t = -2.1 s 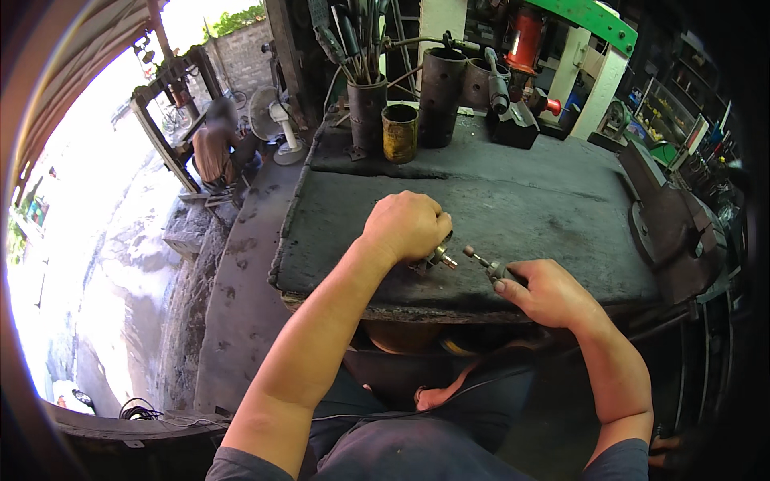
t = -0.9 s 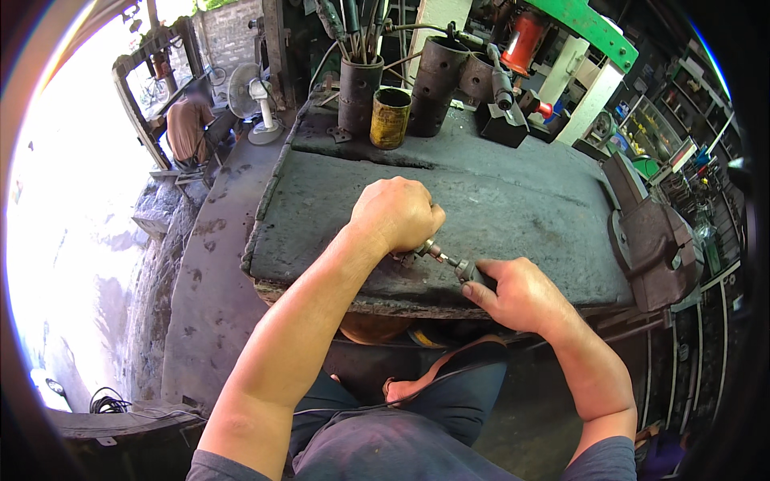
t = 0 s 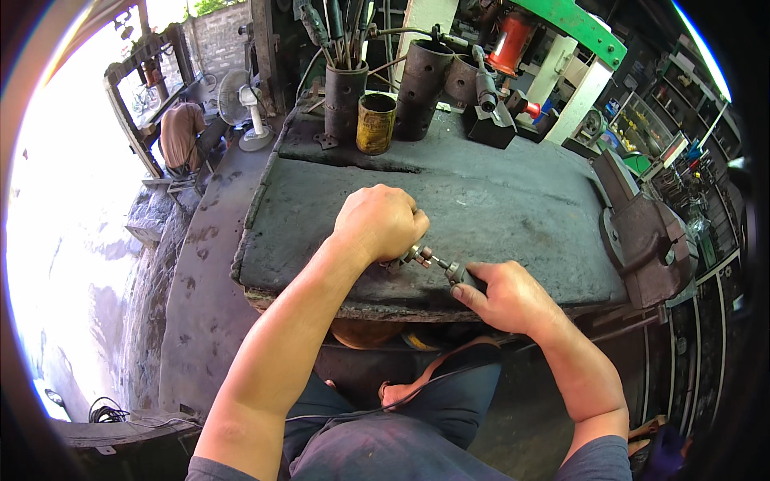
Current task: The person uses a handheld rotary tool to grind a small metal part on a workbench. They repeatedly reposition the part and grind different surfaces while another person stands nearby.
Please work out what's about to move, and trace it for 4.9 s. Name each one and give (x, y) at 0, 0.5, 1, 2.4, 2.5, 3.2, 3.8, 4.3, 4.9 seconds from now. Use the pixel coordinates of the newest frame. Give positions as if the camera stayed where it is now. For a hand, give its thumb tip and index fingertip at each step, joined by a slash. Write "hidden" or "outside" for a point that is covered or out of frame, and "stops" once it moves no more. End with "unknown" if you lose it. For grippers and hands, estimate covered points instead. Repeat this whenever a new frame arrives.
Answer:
handheld rotary grinding tool: (464, 278) (464, 279) (463, 287) (465, 287) (465, 290) (464, 295) (467, 286) stops
right hand: (453, 290)/(469, 285) (453, 290)/(470, 287) (456, 298)/(474, 291) (454, 302)/(472, 295) stops

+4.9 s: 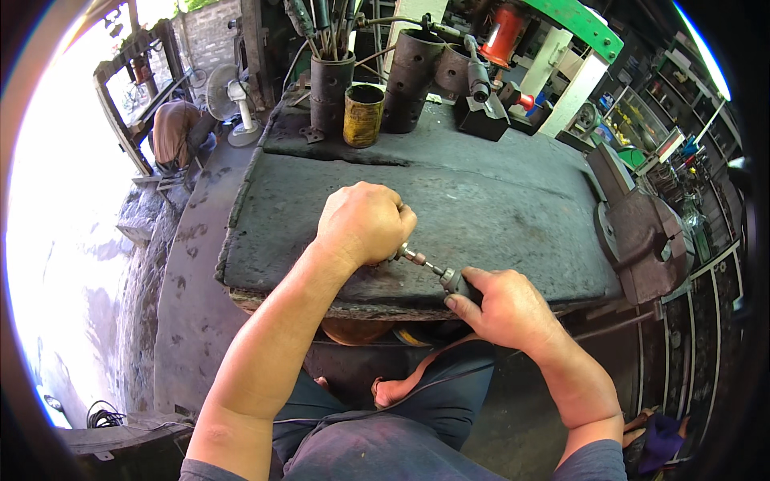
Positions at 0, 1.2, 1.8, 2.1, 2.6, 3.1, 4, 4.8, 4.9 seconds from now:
handheld rotary grinding tool: (460, 285) (457, 292) (456, 293) (458, 292) (451, 298) (451, 299) (450, 287) stops
left hand: (402, 213)/(389, 221) (396, 225)/(392, 221) stops

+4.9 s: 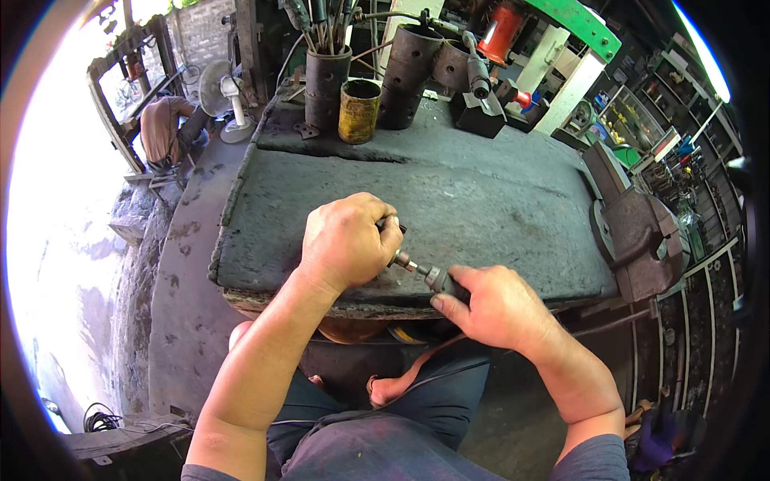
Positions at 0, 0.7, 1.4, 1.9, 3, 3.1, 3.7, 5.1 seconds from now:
handheld rotary grinding tool: (446, 284) (472, 272) (476, 293) (465, 274) (463, 279) (465, 276) (460, 279) (458, 284)
left hand: (389, 223)/(387, 218) (406, 196)/(387, 199) (407, 225)/(381, 213) (411, 220)/(384, 218) (407, 223)/(387, 218) (407, 222)/(387, 217) (407, 222)/(386, 219) (409, 230)/(390, 219)
right hand: (436, 301)/(460, 290) (461, 291)/(479, 283) (467, 307)/(477, 298) (455, 292)/(471, 286) (453, 297)/(469, 287) stops

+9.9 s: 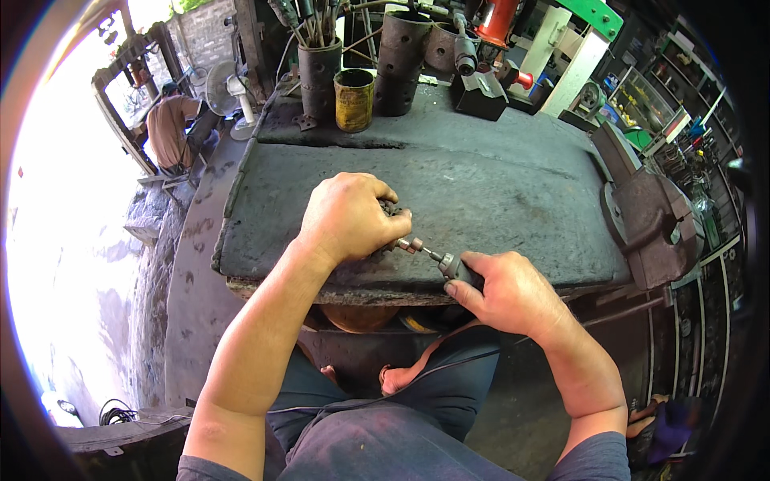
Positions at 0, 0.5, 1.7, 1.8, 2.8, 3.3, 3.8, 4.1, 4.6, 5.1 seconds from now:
handheld rotary grinding tool: (460, 271) (457, 271) (460, 268) (460, 271) (459, 276) (458, 278) (456, 280) (454, 289) (451, 280) (450, 271)

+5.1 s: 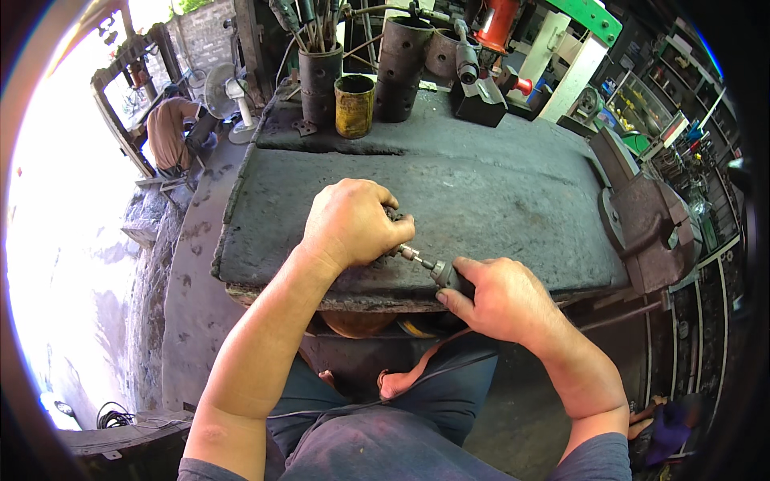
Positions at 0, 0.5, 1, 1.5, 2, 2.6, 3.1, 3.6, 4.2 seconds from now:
handheld rotary grinding tool: (450, 278) (449, 277) (456, 290) (463, 302) (438, 372) (434, 370) (433, 366) (437, 364) (440, 366)
dark metal rotor with copper-ringed shaft: (386, 237) (387, 236) (387, 236) (382, 236) (377, 214) (348, 191) (359, 234) (347, 265) (346, 245)
left hand: (403, 223)/(384, 208) (405, 221)/(385, 208) (405, 221)/(385, 208) (402, 203)/(375, 206) (406, 177)/(379, 165) (372, 198)/(352, 174) (346, 221)/(364, 203) (273, 238)/(370, 223) (345, 267)/(362, 215)

